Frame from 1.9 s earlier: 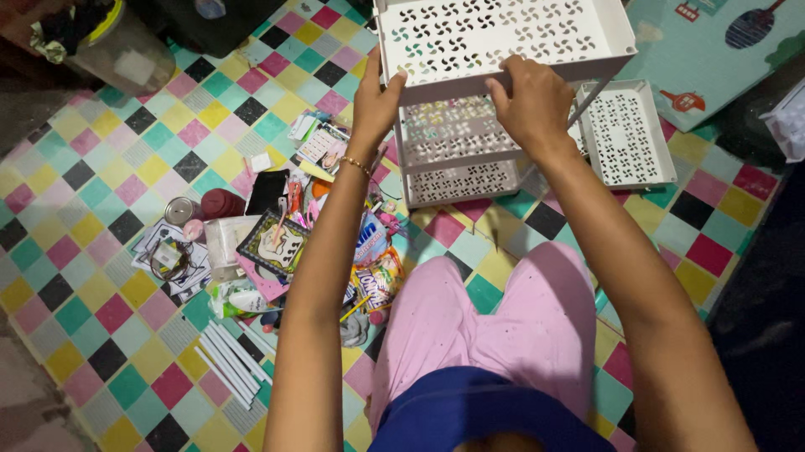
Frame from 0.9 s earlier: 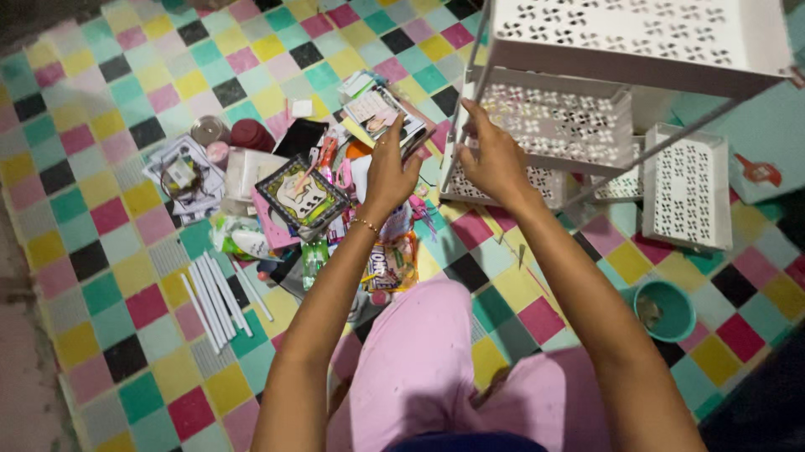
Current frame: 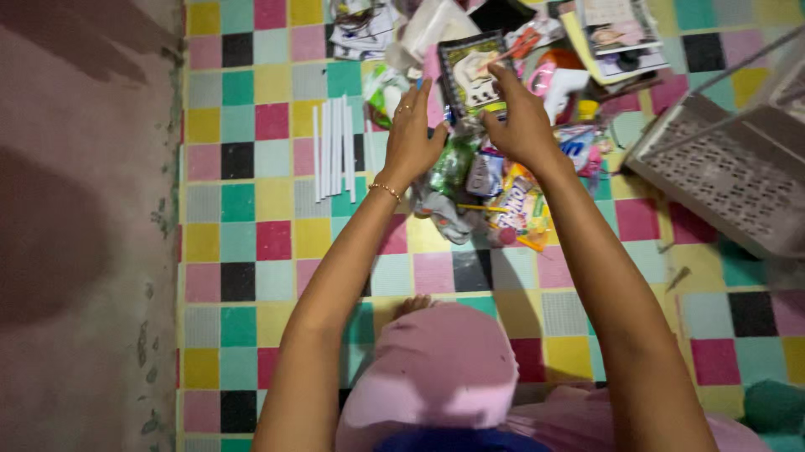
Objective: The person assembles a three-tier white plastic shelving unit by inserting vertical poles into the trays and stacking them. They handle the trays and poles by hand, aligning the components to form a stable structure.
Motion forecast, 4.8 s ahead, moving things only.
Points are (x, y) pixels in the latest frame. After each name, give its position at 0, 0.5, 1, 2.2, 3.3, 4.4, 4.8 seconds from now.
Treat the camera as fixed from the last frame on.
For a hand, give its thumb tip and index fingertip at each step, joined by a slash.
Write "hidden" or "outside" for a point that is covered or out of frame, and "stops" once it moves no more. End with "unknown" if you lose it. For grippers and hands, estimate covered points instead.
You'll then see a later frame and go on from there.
bundle of white poles: (340, 147) (340, 147) (340, 147) (357, 137) (361, 126) (474, 106) (571, 84)
left hand: (443, 127)/(425, 79) (368, 172)/(349, 140) (351, 179)/(340, 158) (353, 169)/(340, 161) (355, 170)/(347, 159) (437, 168)/(450, 151) (494, 167)/(509, 159)
right hand: (481, 115)/(491, 64) (376, 156)/(376, 128) (367, 171)/(371, 154) (362, 172)/(368, 164) (354, 164)/(356, 163) (454, 94)/(449, 84) (576, 87)/(572, 73)

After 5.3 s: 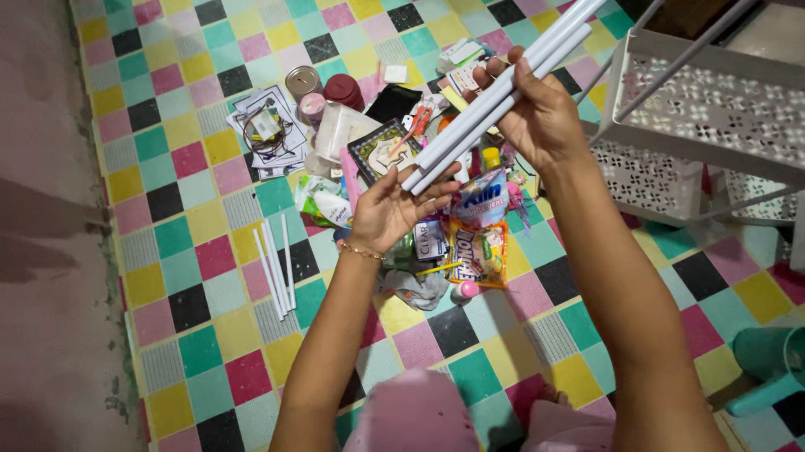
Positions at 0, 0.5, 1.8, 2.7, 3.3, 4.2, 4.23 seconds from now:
bundle of white poles: (501, 98) (562, 22) outside outside outside (659, 18) (660, 18)
left hand: (391, 164)/(441, 158) (422, 116)/(484, 118) outside outside outside outside outside
right hand: (525, 62)/(511, 58) outside outside outside outside outside outside

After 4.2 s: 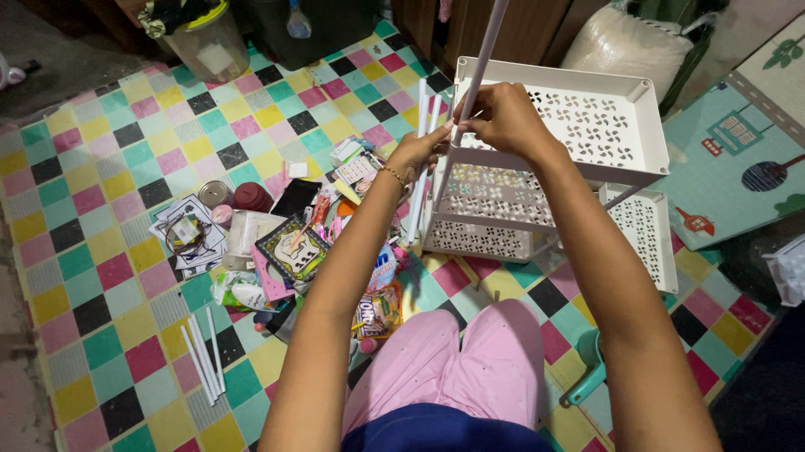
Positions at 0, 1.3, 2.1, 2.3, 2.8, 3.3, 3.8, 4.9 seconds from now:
white tiered plastic shelving unit: (535, 163) (535, 163) (535, 163) (535, 163) (553, 156) (540, 149) (541, 147) (548, 143)
bundle of white poles: (423, 161) (429, 164) (434, 164) (437, 164) (436, 158) (436, 147) (455, 164) (484, 192)
left hand: (449, 123)/(448, 143) (455, 119)/(457, 135) (458, 121)/(459, 141) (461, 121)/(463, 141) (470, 118)/(466, 138) (469, 109)/(464, 128) (494, 129)/(483, 145) (519, 156)/(512, 166)
right hand: (463, 127)/(459, 115) (457, 125)/(464, 114) (463, 120)/(468, 115) (463, 120)/(470, 115) (520, 145)/(523, 131) (543, 148)/(551, 142) (574, 143)/(580, 132) (545, 180)/(563, 164)

